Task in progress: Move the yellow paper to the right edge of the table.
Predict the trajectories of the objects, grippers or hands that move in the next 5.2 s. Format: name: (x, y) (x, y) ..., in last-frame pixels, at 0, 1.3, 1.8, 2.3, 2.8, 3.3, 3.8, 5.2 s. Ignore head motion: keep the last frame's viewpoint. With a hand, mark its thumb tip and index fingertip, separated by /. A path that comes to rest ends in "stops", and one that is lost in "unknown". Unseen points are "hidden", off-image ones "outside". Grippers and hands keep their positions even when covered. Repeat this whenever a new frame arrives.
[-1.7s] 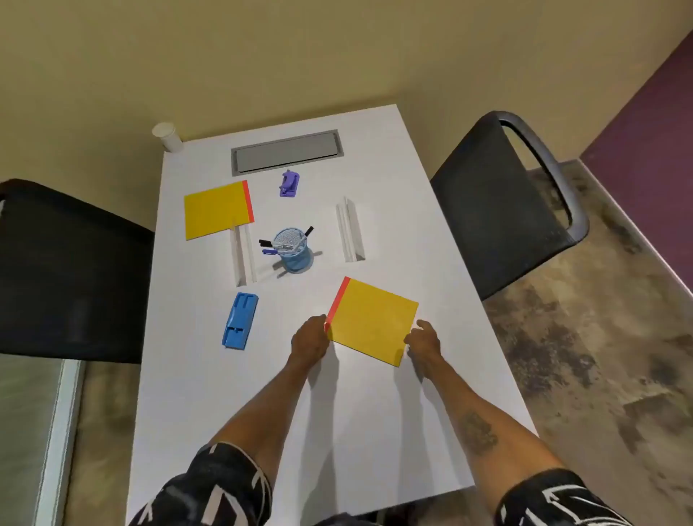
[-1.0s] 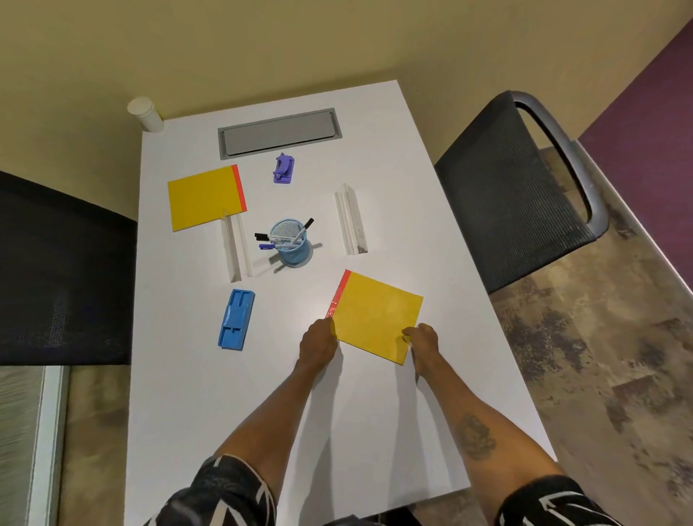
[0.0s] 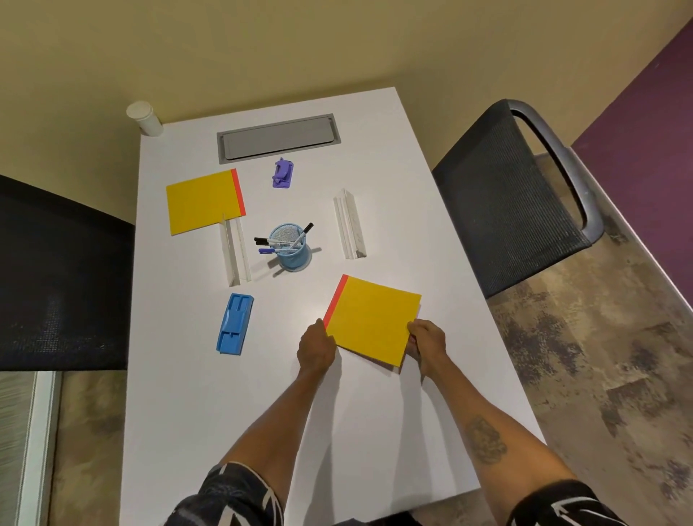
yellow paper pad with red strip: (372, 320) (511, 364) (667, 396) outside outside (676, 137) (618, 64) (405, 51)
left hand: (329, 336)/(323, 330) (471, 382)/(459, 364) (648, 392)/(626, 369) outside outside/(685, 210) (654, 134)/(641, 128) (606, 67)/(593, 64) (403, 65)/(392, 71)
right hand: (409, 330)/(406, 327) (579, 370)/(561, 363) outside outside outside outside (652, 52)/(638, 54) (412, 27)/(404, 39)

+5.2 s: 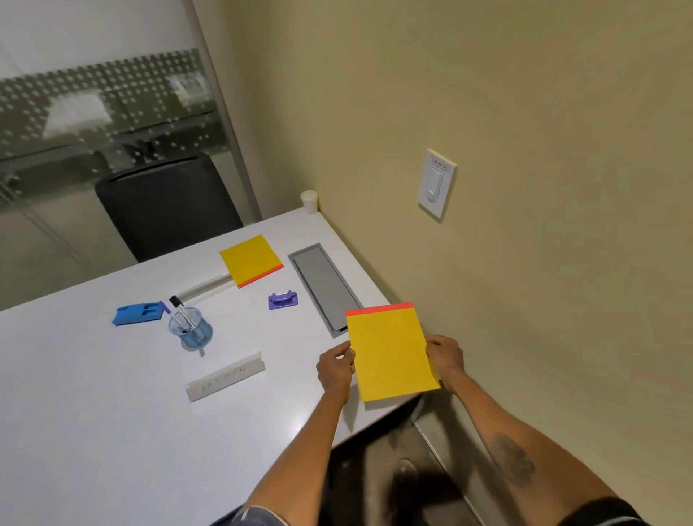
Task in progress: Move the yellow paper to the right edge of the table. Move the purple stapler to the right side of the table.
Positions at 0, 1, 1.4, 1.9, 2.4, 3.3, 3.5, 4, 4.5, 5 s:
yellow paper pad with red strip: (391, 351) (372, 320) stops
left hand: (351, 352)/(350, 344) (341, 321)/(343, 316) (346, 320)/(349, 315) (347, 311)/(349, 312) (347, 315)/(345, 315) (329, 316)/(320, 315) (321, 324)/(309, 321) (304, 328)/(282, 319) (289, 313)/(267, 306) (286, 324)/(269, 314)
right hand: (433, 348)/(423, 346) (401, 307)/(401, 308) (397, 304)/(395, 296) (386, 304)/(386, 302) (383, 303)/(390, 297) (367, 305)/(367, 294) (358, 307)/(357, 296) (326, 306)/(326, 297) (303, 294)/(302, 286) (292, 291)/(293, 289)

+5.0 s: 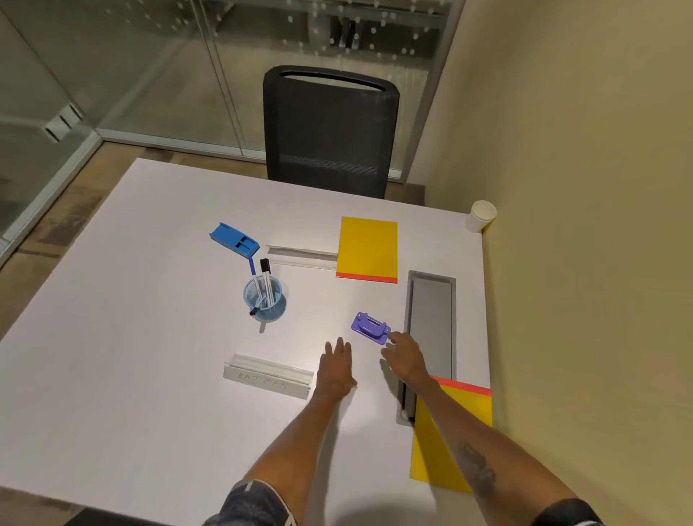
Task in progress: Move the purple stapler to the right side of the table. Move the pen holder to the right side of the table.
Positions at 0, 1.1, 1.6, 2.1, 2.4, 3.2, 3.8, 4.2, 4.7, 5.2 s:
purple stapler: (370, 328) (367, 325) (361, 324) (373, 324) (398, 323) (475, 356) stops
left hand: (355, 381)/(345, 349) (351, 376)/(341, 326) (349, 376)/(341, 326) (350, 376)/(340, 326) (352, 374)/(345, 326) (372, 383)/(364, 324) (374, 381)/(365, 324) (374, 382)/(364, 324) (372, 370)/(365, 343) (342, 335)/(341, 323)
right hand: (387, 349)/(389, 341) (368, 329)/(375, 321) (362, 329)/(371, 320) (376, 327)/(382, 325) (402, 326)/(406, 327) (478, 352)/(481, 358) (476, 356)/(480, 363) (477, 358)/(483, 364) (468, 349)/(483, 349) (408, 329)/(419, 323)

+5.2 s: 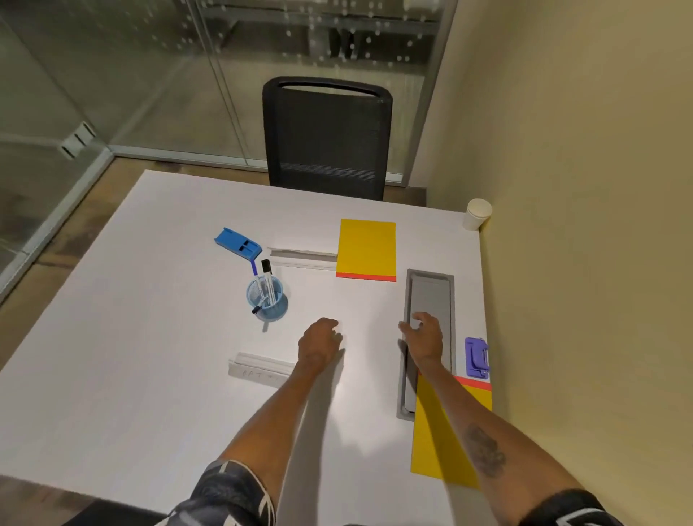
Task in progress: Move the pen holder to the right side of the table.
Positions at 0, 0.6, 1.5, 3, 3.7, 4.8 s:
blue mesh pen holder with markers: (266, 297) (266, 297) (265, 295) (423, 290) (479, 310) (481, 316)
left hand: (339, 330)/(338, 319) (261, 298)/(258, 297) (240, 294)/(238, 288) (406, 290)/(413, 281) (473, 304)/(477, 296) (467, 307)/(465, 300)
right hand: (403, 322)/(413, 317) (338, 308)/(336, 303) (283, 300)/(279, 301) (440, 294)/(435, 287) (515, 308)/(490, 307) (514, 318)/(492, 316)

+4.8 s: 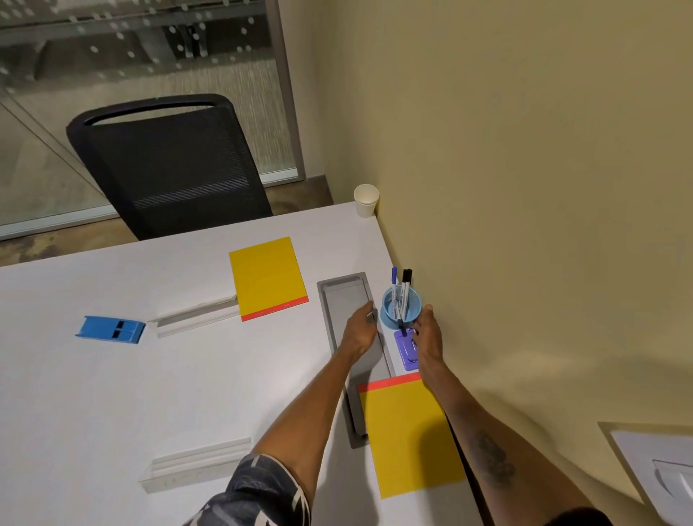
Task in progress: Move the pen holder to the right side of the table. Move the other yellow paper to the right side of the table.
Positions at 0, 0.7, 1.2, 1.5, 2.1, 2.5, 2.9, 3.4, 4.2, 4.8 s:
yellow paper pad with red strip: (269, 278) (269, 278) (269, 278) (269, 278) (269, 278) (272, 282) (282, 285) (282, 299) (288, 350) (320, 404)
left hand: (379, 313)/(376, 303) (316, 357)/(311, 344) (261, 350)/(249, 333) (253, 344)/(238, 329) (247, 333)/(241, 313) (250, 329)/(240, 321) (262, 339)/(255, 331) (238, 317)/(236, 301) (241, 373)/(244, 364) (273, 440)/(271, 422)
right hand: (425, 307)/(407, 310) (359, 350)/(354, 348) (311, 337)/(316, 319) (299, 327)/(307, 302) (283, 315)/(297, 291) (297, 308)/(294, 299) (306, 295)/(304, 292) (287, 274)/(286, 274) (349, 330)/(351, 313) (370, 406)/(359, 389)

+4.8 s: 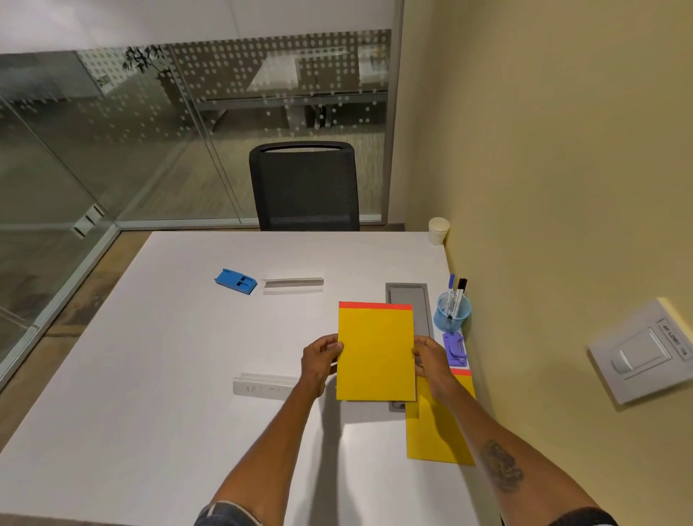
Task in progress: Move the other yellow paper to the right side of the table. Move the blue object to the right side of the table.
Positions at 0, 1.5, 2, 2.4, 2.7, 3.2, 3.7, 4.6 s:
yellow paper pad with red strip: (376, 351) (441, 419) (439, 418) (437, 419) (437, 420) (437, 420) (445, 419) (445, 419)
left hand: (342, 349)/(342, 342) (403, 384)/(422, 408) (396, 378)/(411, 403) (393, 380)/(408, 404) (394, 382)/(410, 406) (393, 380)/(403, 406) (378, 366)/(395, 383) (300, 339)/(293, 331)
right hand: (416, 352)/(409, 342) (496, 397)/(491, 398) (494, 392)/(491, 397) (492, 396)/(488, 398) (489, 397)/(487, 398) (481, 395)/(479, 396) (439, 377)/(444, 373) (323, 321)/(327, 309)

